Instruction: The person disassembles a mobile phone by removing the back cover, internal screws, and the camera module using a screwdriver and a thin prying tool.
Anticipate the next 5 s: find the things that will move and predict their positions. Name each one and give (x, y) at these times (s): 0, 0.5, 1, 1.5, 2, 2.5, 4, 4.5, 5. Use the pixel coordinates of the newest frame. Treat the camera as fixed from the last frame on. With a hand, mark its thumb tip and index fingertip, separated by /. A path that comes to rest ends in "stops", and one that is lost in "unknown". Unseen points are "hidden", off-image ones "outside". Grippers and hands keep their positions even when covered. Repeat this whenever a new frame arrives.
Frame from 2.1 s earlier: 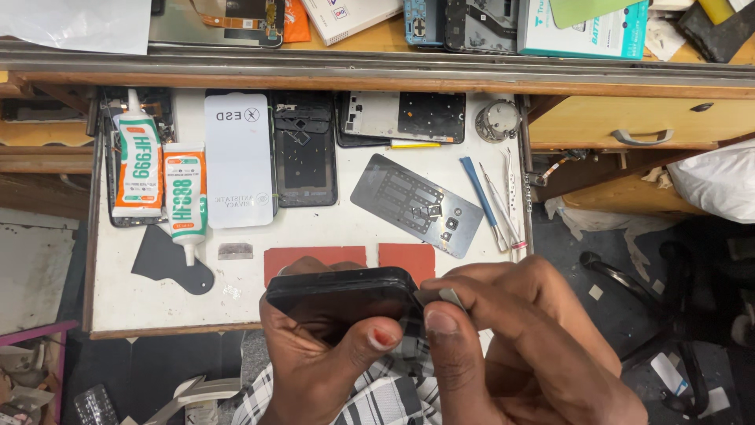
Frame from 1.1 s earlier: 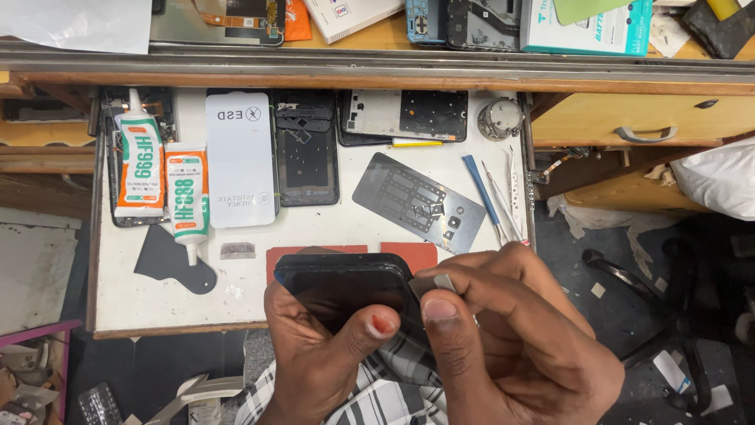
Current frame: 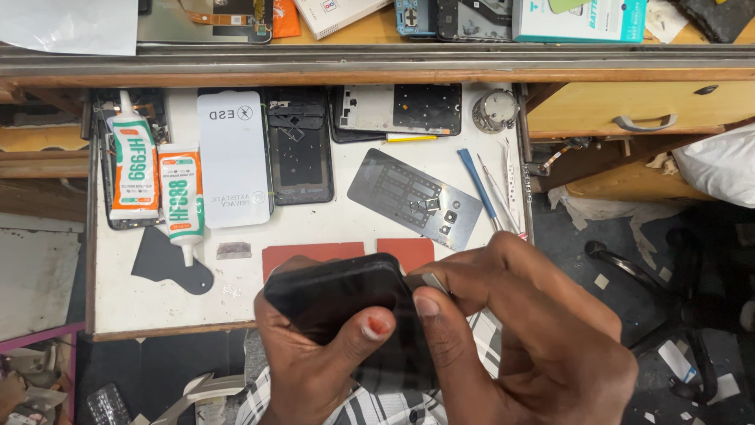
black smartphone body with battery: (360, 316) (338, 311) (372, 326) (368, 311) (374, 323) (360, 295) (336, 282) (326, 284) (340, 277)
black plastic phone midframe: (365, 309) (338, 300) (377, 320) (374, 306) (380, 318) (367, 290) (342, 276) (332, 275) (347, 271)
thin metal prying blade: (426, 282) (422, 289) (427, 300) (433, 304) (442, 305) (443, 337) (452, 358) (445, 340) (452, 350)
left hand: (378, 314)/(362, 287) (390, 313)/(363, 294) (369, 300)/(369, 271) (378, 297)/(368, 260) (368, 295)/(363, 256) (349, 261)/(347, 237) (312, 244)/(311, 220) (325, 267)/(315, 244) (313, 234)/(313, 213)
right hand: (425, 293)/(432, 271) (420, 291)/(430, 267) (426, 315)/(424, 296) (432, 318)/(431, 299) (449, 320)/(444, 305) (443, 350)/(441, 332) (449, 379)/(446, 359) (447, 362)/(466, 327) (453, 363)/(449, 355)

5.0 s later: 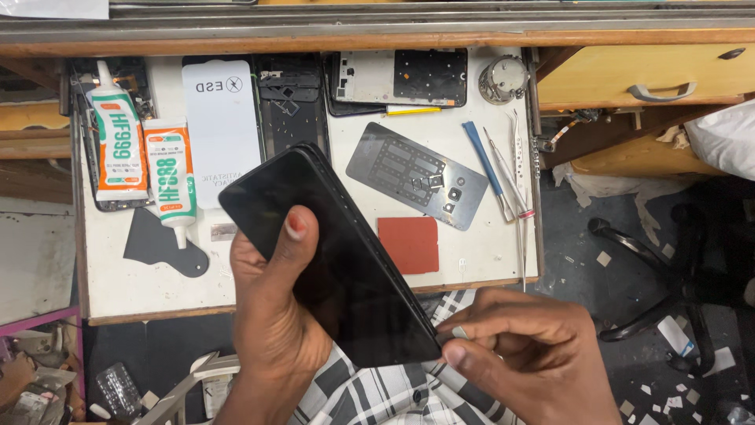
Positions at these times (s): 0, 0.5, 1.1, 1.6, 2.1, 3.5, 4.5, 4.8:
black smartphone body with battery: (330, 260) (329, 251) (315, 253) (314, 257) (334, 252) (323, 235) (292, 213) (286, 223)
black plastic phone midframe: (339, 254) (344, 240) (329, 238) (328, 241) (344, 238) (333, 217) (321, 195) (318, 199)
thin metal prying blade: (452, 334) (458, 341) (455, 330) (455, 308) (439, 314) (433, 300) (426, 247) (419, 245)
left hand: (300, 213)/(300, 191) (268, 192)/(290, 179) (237, 212)/(270, 194) (235, 213)/(270, 198) (257, 192)/(290, 183) (241, 193)/(279, 179) (223, 168)/(270, 189) (214, 178)/(264, 193)
right hand: (453, 348)/(448, 339) (453, 352)/(453, 342) (446, 338)/(451, 331) (454, 316)/(455, 312) (433, 328)/(437, 315) (426, 311)/(427, 302) (432, 252)/(428, 240) (430, 249)/(427, 238)

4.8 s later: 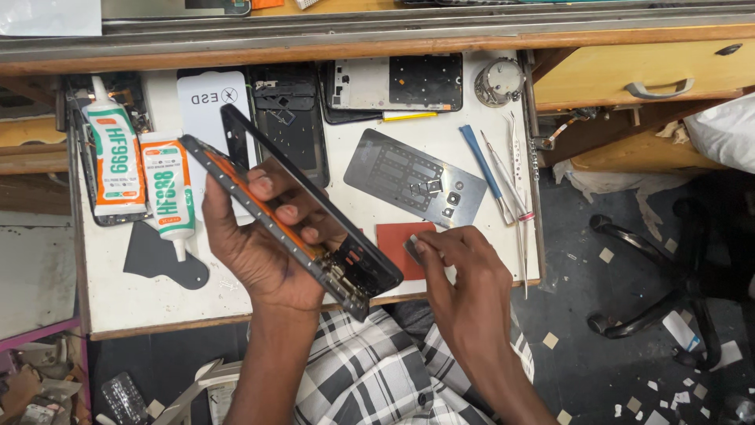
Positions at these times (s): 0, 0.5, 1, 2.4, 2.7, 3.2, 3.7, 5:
black smartphone body with battery: (277, 228) (260, 259) (288, 235) (283, 278) (237, 264) (261, 248) (297, 252) (313, 277)
black plastic phone midframe: (309, 203) (279, 239) (289, 238) (281, 278) (235, 268) (261, 251) (299, 257) (314, 284)
silver metal tweezers: (517, 162) (517, 162) (517, 162) (517, 162) (517, 162) (517, 162) (510, 155) (460, 355)
left hand: (204, 184)/(254, 198) (181, 225)/(254, 191) (162, 237)/(297, 146) (35, 354)/(323, 198) (25, 266)/(284, 202) (98, 232)/(288, 169) (156, 214)/(328, 160) (109, 240)/(382, 168)
right hand: (424, 249)/(421, 238) (365, 374)/(367, 250) (334, 363)/(414, 247) (420, 405)/(476, 283) (593, 234)/(582, 227) (513, 250)/(535, 235) (504, 152)/(524, 154) (455, 351)/(459, 321)

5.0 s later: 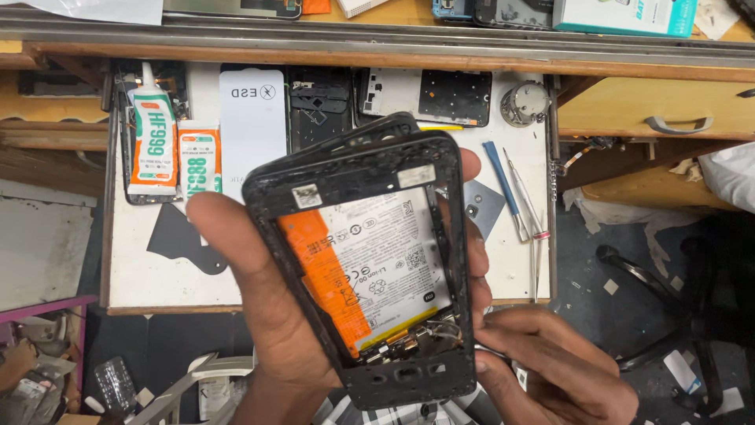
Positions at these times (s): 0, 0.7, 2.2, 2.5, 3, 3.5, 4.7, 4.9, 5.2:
black smartphone body with battery: (368, 266) (376, 257) (340, 250) (348, 249) (344, 251) (330, 250) (339, 267) (340, 266) (328, 276)
black plastic phone midframe: (368, 272) (380, 262) (344, 252) (350, 250) (355, 253) (388, 270) (527, 180) (485, 196) (461, 185)
silver metal tweezers: (493, 353) (482, 339) (547, 182) (534, 175) stops
left hand: (186, 213)/(443, 171) (210, 210)/(431, 194) (205, 189)/(390, 168) (224, 183)/(395, 167) (223, 218)/(357, 162) (231, 220)/(341, 161) (263, 187)/(385, 187) (259, 190)/(381, 188) (240, 200)/(361, 192)
right hand: (476, 354)/(483, 326) (476, 345)/(482, 320) (546, 172)/(558, 159) (538, 202)/(545, 188) (379, 372)/(464, 267) (438, 375)/(482, 271) (554, 84)/(540, 67) (492, 116)/(477, 104) (444, 116)/(430, 106)

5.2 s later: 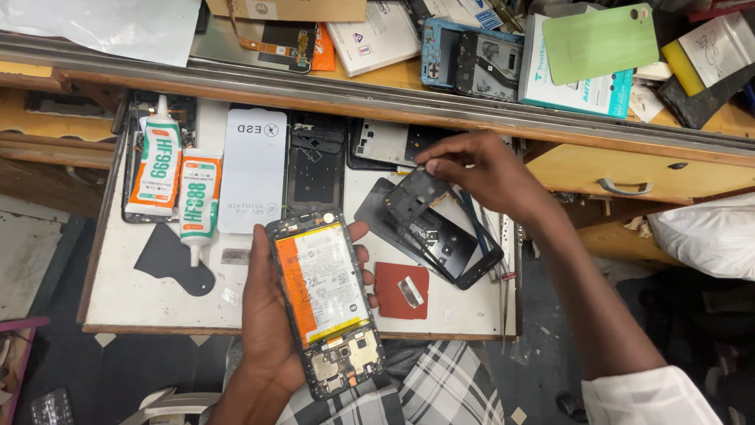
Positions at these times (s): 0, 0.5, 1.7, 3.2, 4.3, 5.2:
black smartphone body with battery: (324, 302) (328, 306) (404, 333) (387, 338) (338, 326) (356, 323)
black plastic phone midframe: (444, 227) (415, 229) (421, 229) stops
left hand: (252, 229)/(357, 228) (255, 231)/(359, 234) (356, 372)/(398, 338) (379, 300)/(400, 317) (312, 269)/(338, 278) (332, 265)/(358, 276)
right hand: (430, 168)/(417, 159) (397, 172)/(388, 160) (431, 261)/(429, 229) (405, 343)/(435, 277) (516, 235)/(517, 225) (495, 319)/(485, 297)

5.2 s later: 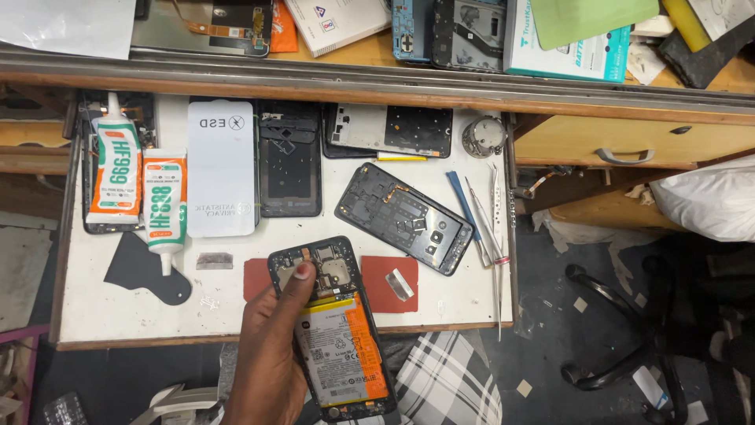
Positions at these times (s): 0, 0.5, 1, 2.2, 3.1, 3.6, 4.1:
black smartphone body with battery: (332, 329) (334, 335) (331, 333) (332, 337) (359, 360) (360, 361) (364, 357)
silver metal tweezers: (498, 209) (498, 209) (498, 209) (514, 197) (419, 342) (420, 343) (464, 334)
left hand: (301, 268)/(333, 277) (301, 270)/(333, 278) (300, 272)/(331, 281) (312, 279)/(343, 291) (353, 326)/(365, 324) (361, 330)/(372, 325) (365, 318)/(383, 312)
right hand: (477, 323)/(467, 297) (472, 335)/(464, 302) (538, 272)/(544, 243) (512, 195)/(518, 196) (428, 355)/(425, 326) (432, 362)/(427, 329) (424, 333)/(435, 298)

